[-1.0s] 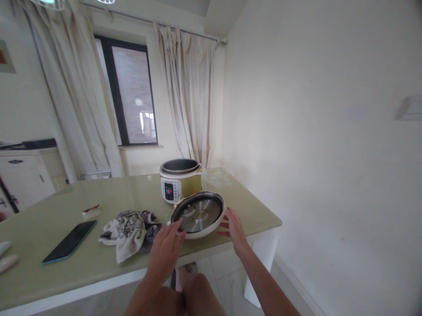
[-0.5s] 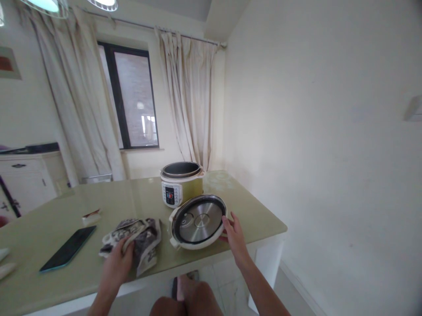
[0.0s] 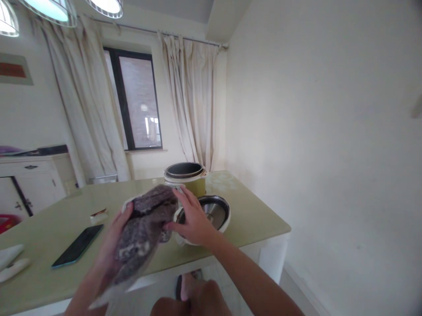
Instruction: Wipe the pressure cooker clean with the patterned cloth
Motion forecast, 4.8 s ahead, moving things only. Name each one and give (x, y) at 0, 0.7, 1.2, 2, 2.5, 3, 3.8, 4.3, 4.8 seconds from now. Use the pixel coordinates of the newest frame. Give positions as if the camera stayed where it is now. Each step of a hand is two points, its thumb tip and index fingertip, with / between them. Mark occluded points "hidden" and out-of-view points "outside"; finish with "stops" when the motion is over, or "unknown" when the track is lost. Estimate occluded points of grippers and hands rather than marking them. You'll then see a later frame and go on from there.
patterned grey cloth: (144, 230) (172, 196) (157, 188) (141, 198) (157, 205) (169, 189) (192, 177) (193, 157) (185, 167)
right hand: (173, 221)/(175, 191) (193, 168)/(193, 156) unknown

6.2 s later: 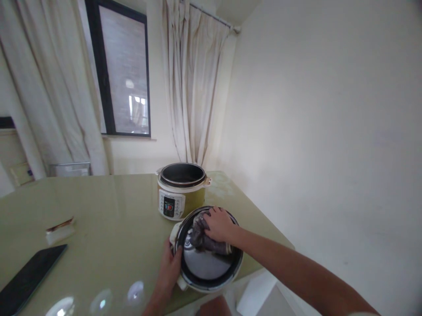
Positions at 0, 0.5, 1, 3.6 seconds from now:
patterned grey cloth: (207, 237) (209, 225) (206, 219) (187, 221)
round pressure cooker lid: (209, 249) (201, 241) (196, 237) (197, 239)
left hand: (179, 244)/(175, 233) (176, 245)/(165, 233) (177, 244)/(162, 233) (173, 240)/(158, 232)
right hand: (202, 234)/(201, 219) (208, 238)/(206, 222) (204, 229)/(203, 216) (184, 221)/(177, 214)

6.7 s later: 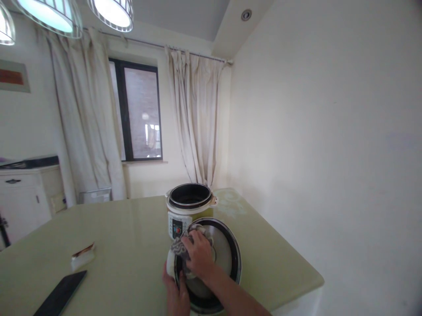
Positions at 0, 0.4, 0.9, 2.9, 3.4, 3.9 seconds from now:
patterned grey cloth: (189, 242) (218, 252) (189, 261) (184, 252) (219, 260) (211, 266)
right hand: (187, 251)/(182, 236) (222, 249)/(218, 232) (183, 264)/(182, 249) (187, 263)/(181, 251) (221, 266)/(218, 249) (209, 288)/(210, 258)

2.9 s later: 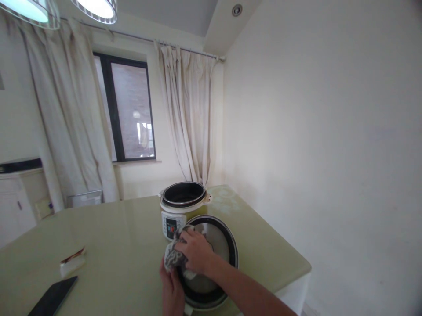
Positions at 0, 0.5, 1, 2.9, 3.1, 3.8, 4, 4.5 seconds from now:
patterned grey cloth: (179, 251) (215, 256) (206, 263) (200, 236) (193, 251) (214, 242) (217, 251) (220, 251)
left hand: (172, 266)/(164, 257) (170, 266)/(163, 259) (169, 267)/(163, 259) (171, 265)/(164, 257) (172, 268)/(158, 259) (216, 242)/(214, 225) (224, 264)/(222, 240) (226, 256)/(225, 242)
right hand: (182, 262)/(176, 251) (217, 262)/(213, 246) (205, 284)/(206, 255) (199, 244)/(199, 224) (191, 260)/(198, 225) (230, 244)/(224, 242) (233, 243)/(225, 246) (236, 246)/(227, 249)

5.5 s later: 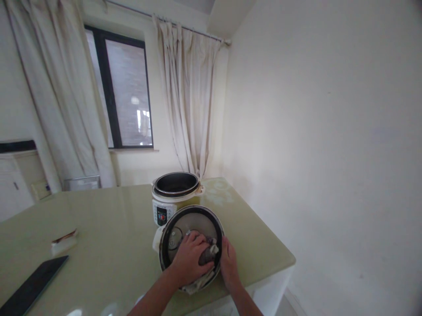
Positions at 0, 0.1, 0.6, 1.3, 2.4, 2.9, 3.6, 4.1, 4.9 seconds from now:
patterned grey cloth: (203, 258) (197, 259) (200, 236) (188, 233) (186, 231) (207, 253) (208, 233) (186, 251) (195, 269)
left hand: (210, 265)/(209, 249) (202, 267)/(204, 247) (205, 230)/(207, 216) (190, 229)/(195, 216) (185, 226)/(186, 213) (209, 260)/(213, 245) (209, 226)/(206, 214) (181, 255)/(194, 242) (199, 274)/(206, 261)
right hand: (223, 237)/(215, 240) (223, 237)/(216, 235) (222, 238)/(218, 229) stops

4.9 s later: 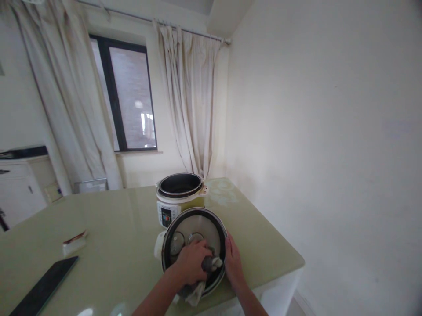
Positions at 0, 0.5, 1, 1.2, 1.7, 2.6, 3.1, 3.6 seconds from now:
patterned grey cloth: (200, 270) (181, 242) (214, 242) (209, 258) (174, 250) (197, 238) (194, 243) (193, 244)
left hand: (204, 276)/(211, 262) (181, 235)/(189, 224) (217, 234)/(218, 224) (218, 248)/(220, 243) (177, 233)/(177, 228) (198, 226)/(194, 214) (193, 229)/(184, 217) (191, 227)/(186, 214)

